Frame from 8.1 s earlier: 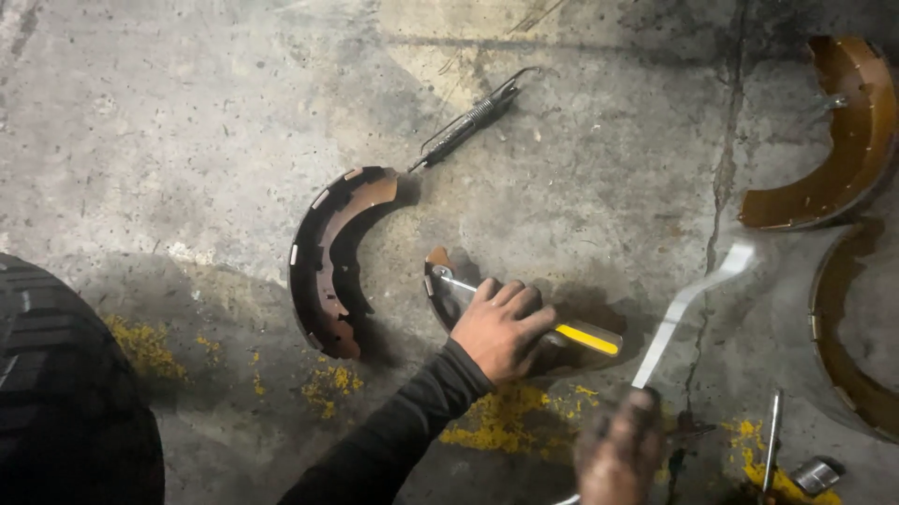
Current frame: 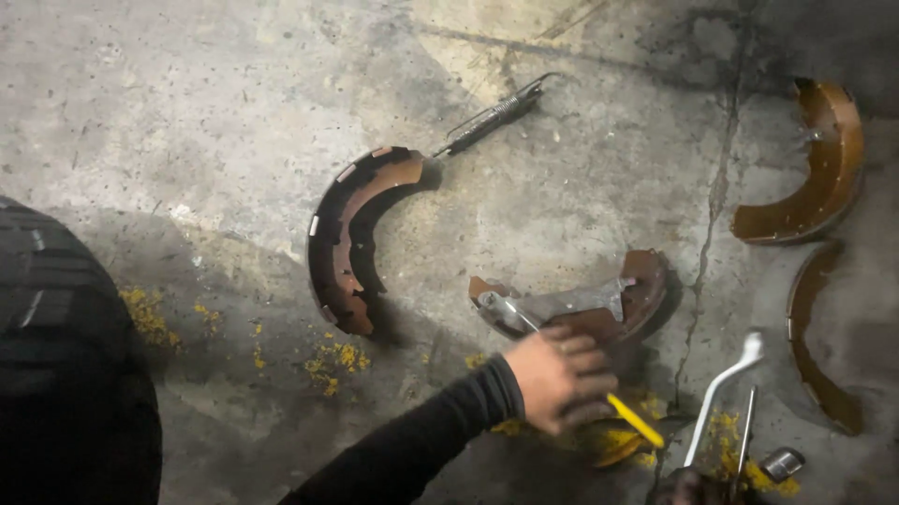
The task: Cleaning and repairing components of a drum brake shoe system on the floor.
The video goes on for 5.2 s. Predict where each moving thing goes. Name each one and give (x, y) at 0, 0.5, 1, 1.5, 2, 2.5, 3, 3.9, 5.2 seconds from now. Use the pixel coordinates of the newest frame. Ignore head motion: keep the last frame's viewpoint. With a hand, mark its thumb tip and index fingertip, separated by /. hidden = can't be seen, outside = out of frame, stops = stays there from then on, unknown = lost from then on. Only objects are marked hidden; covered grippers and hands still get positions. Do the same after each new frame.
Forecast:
rusty brake shoe with grey lever: (576, 317) (576, 317) (576, 317) (576, 317) (576, 317) (576, 317) (588, 390) (567, 401) (568, 382)
yellow-handled flat screwdriver: (587, 376) (542, 355) (537, 439) (546, 464) (554, 488) stops
orange and black needle-nose pliers: (632, 440) (632, 440) (632, 440) (632, 440) (673, 495) (789, 486) outside (654, 407) (643, 366)
left hand: (593, 413)/(612, 380) (549, 372)/(545, 337) (533, 470)/(557, 413) outside/(535, 439) outside/(632, 476) (572, 438)/(543, 404) (541, 304)/(547, 239) (559, 370)/(559, 315) (562, 385)/(559, 317)

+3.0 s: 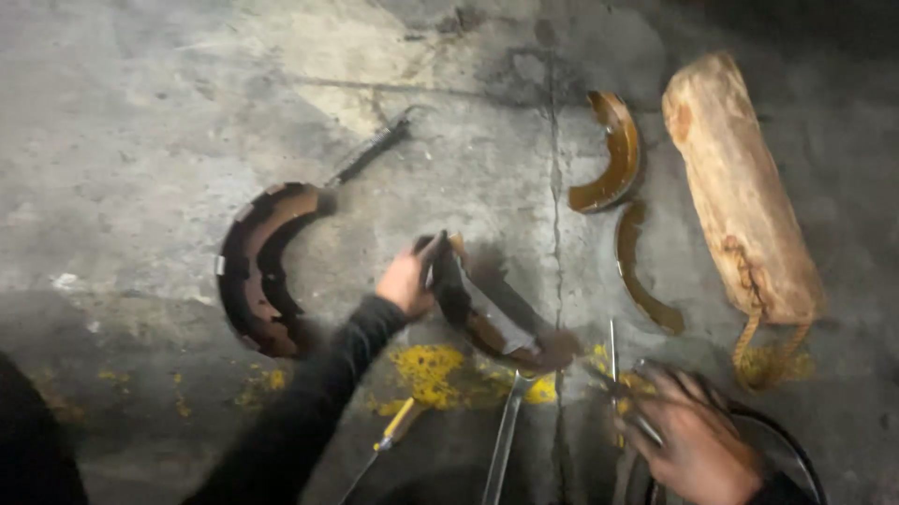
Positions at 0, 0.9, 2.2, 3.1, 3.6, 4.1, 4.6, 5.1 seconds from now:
rusty brake shoe with grey lever: (485, 325) (473, 345) (472, 332) (470, 325) (468, 337) (471, 326) stops
orange and black needle-nose pliers: (625, 397) (531, 324) (518, 294) (501, 261) (532, 288) (520, 288) (504, 272) (478, 263)
left hand: (438, 279)/(431, 224) (463, 331)/(454, 286) (468, 342)/(454, 289) (466, 340)/(461, 292) (464, 338)/(459, 292) (466, 336)/(459, 290) (466, 331)/(465, 297) (467, 329)/(464, 302)
right hand: (630, 427)/(625, 398) (535, 347)/(544, 326) (535, 344)/(535, 308) (516, 288)/(546, 287) (521, 290)/(553, 308) (520, 296)/(541, 320) (510, 282)/(529, 301) (502, 300)/(516, 283)

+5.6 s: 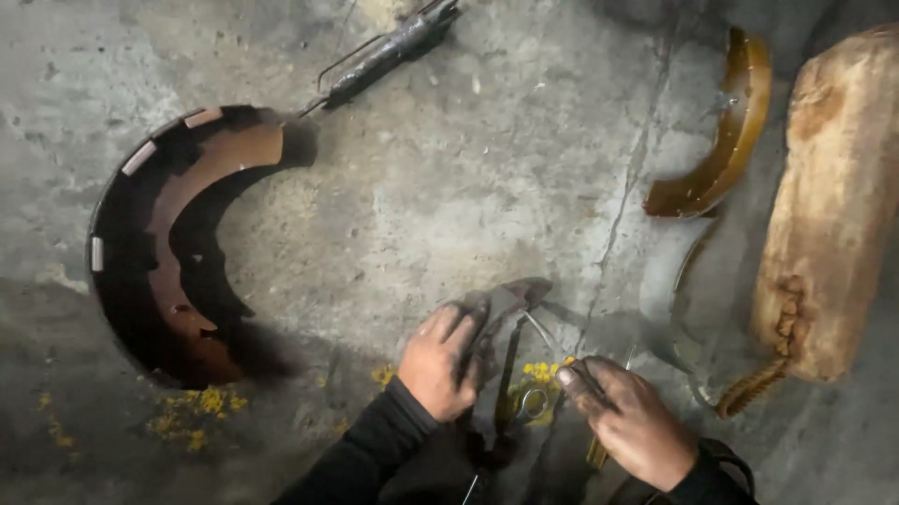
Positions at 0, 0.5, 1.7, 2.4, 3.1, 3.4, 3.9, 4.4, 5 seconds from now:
rusty brake shoe with grey lever: (489, 368) (486, 362) (489, 366) (491, 406) (511, 422) (478, 415) (496, 386) (515, 403) (525, 429)
yellow-handled flat screwdriver: (472, 485) (472, 485) (472, 485) hidden hidden hidden hidden hidden outside
orange and black needle-nose pliers: (573, 368) (558, 343) (550, 339) (557, 352) (576, 310) (591, 331) (567, 333) (575, 327) (579, 334)
left hand: (473, 361)/(479, 312) (470, 359)/(476, 309) (471, 361)/(476, 317) (471, 367)/(470, 315) (451, 375)/(467, 311) (451, 365)/(468, 316) (467, 351)/(473, 319) (467, 354)/(464, 315) outside/(335, 476)
right hand: (571, 386)/(571, 382) (547, 353)/(577, 378) (532, 363)/(562, 375) (566, 401)/(575, 380) (601, 356)/(599, 325) (606, 366)/(606, 347) (578, 363)/(584, 337) (578, 381)/(581, 348) outside/(537, 492)

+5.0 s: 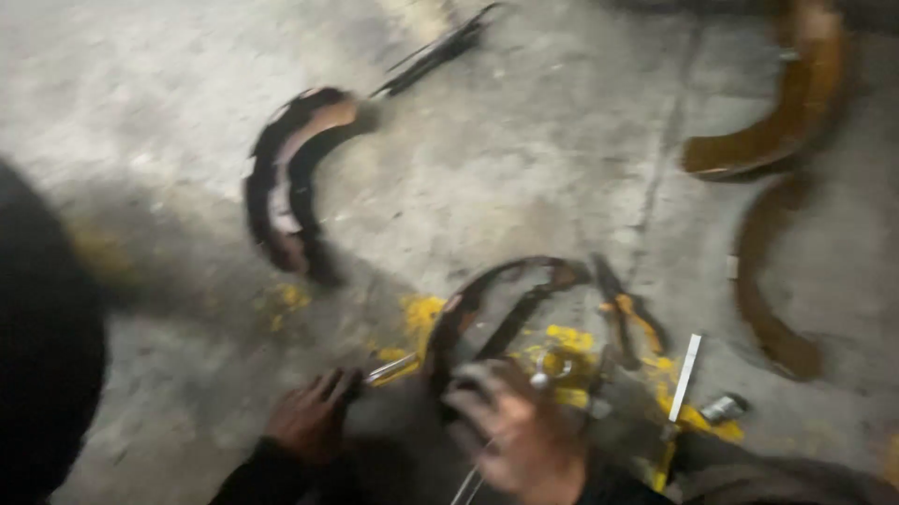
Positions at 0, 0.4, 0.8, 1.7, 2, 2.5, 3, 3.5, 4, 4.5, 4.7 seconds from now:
rusty brake shoe with grey lever: (461, 320) (461, 305) (472, 319) (503, 358) (496, 354) (516, 349) stops
yellow-handled flat screwdriver: (372, 379) (478, 366) (658, 350) (582, 353) (552, 357) (545, 355) (545, 347) (541, 330) (534, 314) (536, 296) (538, 297)
orange and black needle-nose pliers: (621, 309) (621, 309) (621, 309) (621, 309) (621, 309) (621, 309) (598, 289) (694, 322) (670, 342) (667, 312) (664, 302)
left hand: (343, 412)/(356, 366) (423, 383)/(447, 348) (489, 300)/(477, 256) (453, 328)/(437, 329) (581, 407)/(570, 355) (547, 373)/(578, 347) (544, 372)/(578, 351) (546, 357)/(582, 339) (562, 348)/(583, 307) (571, 323)/(581, 276) (570, 320)/(578, 278)
right hand: (462, 426)/(460, 384) (485, 408)/(493, 368) (658, 383)/(657, 357) (606, 373)/(608, 357) (613, 359)/(598, 343) (650, 332)/(658, 302) (642, 361)/(618, 279) (677, 373)/(691, 340) (674, 376)/(662, 359) (688, 332)/(677, 317) (672, 340)/(664, 321)

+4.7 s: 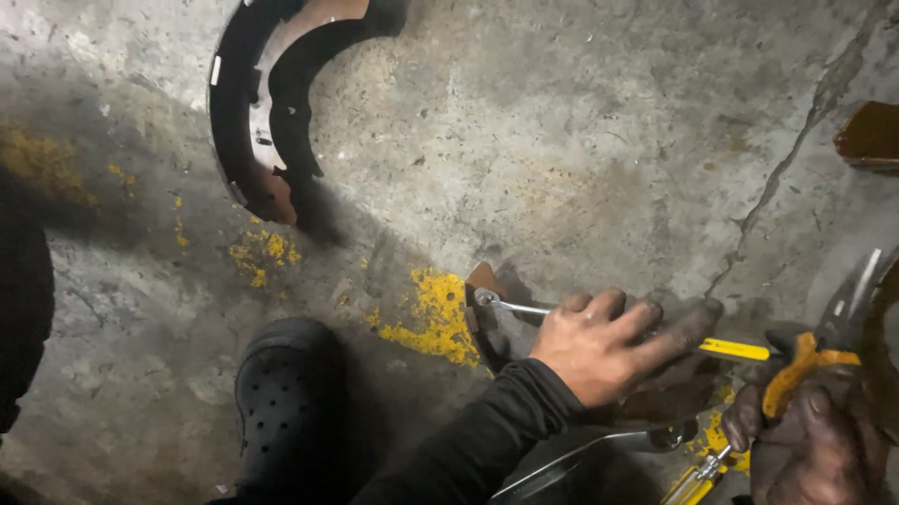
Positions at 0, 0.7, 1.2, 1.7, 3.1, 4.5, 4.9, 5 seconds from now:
yellow-handled flat screwdriver: (632, 330) (617, 324) (609, 321) (604, 319) (587, 367) (608, 356) (600, 336) (606, 358)
orange and black needle-nose pliers: (815, 358) (758, 371) (850, 423) (780, 417) (680, 418) hidden hidden hidden
left hand: (674, 367)/(702, 318) (667, 363)/(687, 309) (661, 362)/(668, 311) (657, 365)/(659, 307) (602, 436)/(637, 389) (633, 408)/(657, 345) (636, 399)/(655, 342) (634, 407)/(648, 359)
right hand: (817, 412)/(800, 374) (719, 390)/(721, 374) (728, 408)/(733, 384) (698, 422)/(709, 389) (638, 457)/(638, 435) unknown

